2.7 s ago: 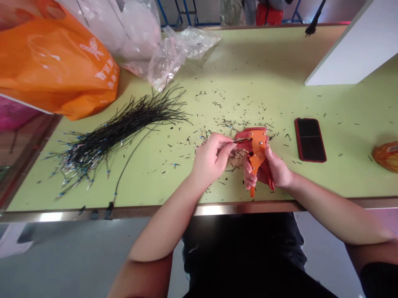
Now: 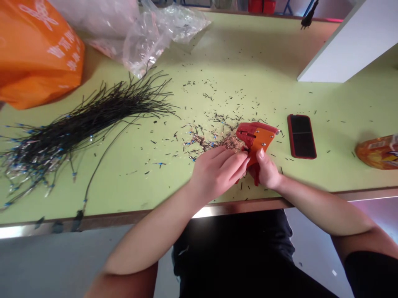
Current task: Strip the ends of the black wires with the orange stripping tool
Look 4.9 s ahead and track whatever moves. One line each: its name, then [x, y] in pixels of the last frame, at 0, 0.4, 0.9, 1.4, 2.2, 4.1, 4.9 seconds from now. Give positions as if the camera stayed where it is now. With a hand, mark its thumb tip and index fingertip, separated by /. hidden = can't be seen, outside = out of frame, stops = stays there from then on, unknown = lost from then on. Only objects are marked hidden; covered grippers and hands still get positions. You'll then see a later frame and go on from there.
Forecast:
short black wire piece: [245, 151] [246, 152] [239, 143] [230, 137] [232, 141] [240, 150] [242, 150]
left hand: [245, 158]/[246, 161] [245, 158]/[246, 163] [233, 147]/[235, 147] [223, 140]/[226, 137] [225, 141]/[225, 142] [236, 154]/[235, 161] [236, 155]/[233, 165]
right hand: [258, 148]/[238, 164] [258, 150]/[247, 171] [275, 135]/[248, 162] [271, 141]/[245, 165] [253, 149]/[247, 174] [256, 151]/[230, 161] [255, 148]/[230, 153]

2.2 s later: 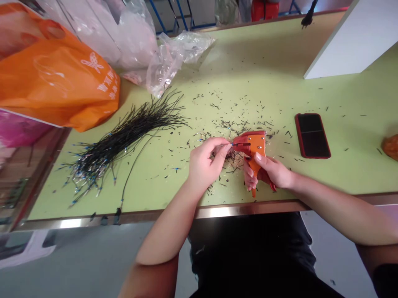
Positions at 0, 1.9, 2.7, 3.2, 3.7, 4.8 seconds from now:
orange wire stripping tool: [256, 151] [257, 150] [257, 148] [256, 148] [256, 147] [269, 135]
short black wire piece: [236, 145] [244, 153] [245, 153] [245, 153] [246, 154] [231, 141]
left hand: [228, 145]/[229, 146] [240, 157]/[240, 164] [240, 157]/[238, 168] [240, 159]/[239, 167] [241, 159]/[239, 170] [228, 144]/[229, 143]
right hand: [255, 151]/[252, 176] [260, 153]/[236, 163] [258, 151]/[237, 156] [257, 151]/[239, 156] [254, 152]/[242, 167] [256, 143]/[252, 150]

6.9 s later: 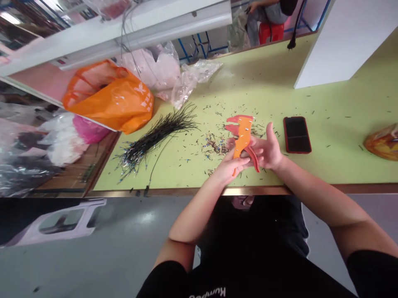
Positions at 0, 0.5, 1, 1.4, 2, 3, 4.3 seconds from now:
orange wire stripping tool: [243, 138] [245, 134] [256, 132] [263, 126] [256, 130] [249, 136] [254, 131]
long single black wire: [157, 159] [157, 159] [157, 159] [157, 159] [161, 149] [196, 125] [200, 148]
left hand: [251, 159]/[254, 148] [255, 148]/[252, 144] [251, 152]/[251, 135] [205, 160]/[206, 150] [151, 170]/[155, 171] [182, 134]/[184, 132] [238, 136]/[238, 136]

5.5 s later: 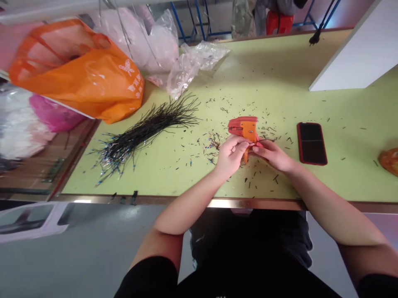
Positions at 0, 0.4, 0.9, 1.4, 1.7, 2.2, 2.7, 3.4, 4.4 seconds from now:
orange wire stripping tool: [248, 133] [254, 135] [270, 129] [266, 136] [263, 139] stops
long single black wire: [249, 144] [253, 145] [232, 125] [236, 129] [239, 132] [238, 134] [236, 135] [237, 133] [239, 132]
left hand: [249, 142]/[251, 145] [249, 142]/[250, 145] [227, 127]/[229, 129] [229, 131]/[232, 132] [231, 133]/[235, 136] stops
right hand: [249, 151]/[243, 146] [249, 156]/[245, 158] [264, 141]/[267, 157] [274, 146]/[261, 162] [274, 149]/[255, 165] [266, 154]/[260, 171] [263, 157]/[262, 173] [272, 147]/[248, 160] [271, 143]/[252, 158]

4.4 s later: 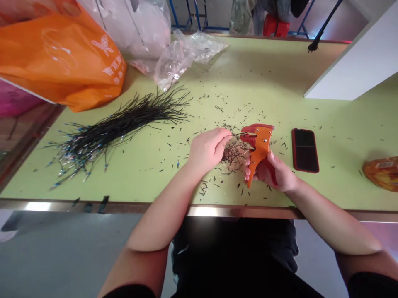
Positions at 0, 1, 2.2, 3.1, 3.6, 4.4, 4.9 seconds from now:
orange wire stripping tool: [261, 147] [263, 149] [293, 134] [262, 145] [268, 143] [268, 144] [270, 137]
long single black wire: [235, 135] [236, 137] [207, 117] [246, 147] [193, 174] [193, 177] [245, 149]
left hand: [227, 136]/[230, 140] [227, 136]/[229, 141] [204, 123]/[210, 127] [242, 148]/[242, 154] [245, 152]/[243, 159] [248, 157]/[248, 162] [241, 149]/[242, 153]
right hand: [270, 150]/[248, 164] [271, 154]/[253, 171] [297, 144]/[271, 158] [273, 159]/[241, 157] [273, 154]/[246, 158] [270, 155]/[252, 170] [279, 142]/[257, 159]

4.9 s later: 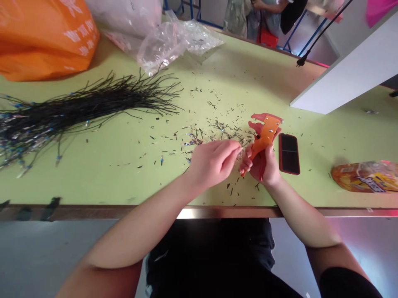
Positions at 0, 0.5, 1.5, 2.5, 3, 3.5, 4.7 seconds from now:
orange wire stripping tool: [265, 138] [256, 149] [254, 149] [250, 148] [254, 151] stops
long single black wire: [241, 148] [235, 138] [231, 136] stops
left hand: [237, 148]/[238, 152] [230, 137]/[229, 144] [223, 137]/[226, 137] stops
right hand: [274, 144]/[250, 159] [272, 152]/[246, 174] [259, 158]/[248, 175] [242, 163]/[232, 161] [247, 160]/[243, 173] [251, 159]/[241, 172] [253, 155]/[246, 172]

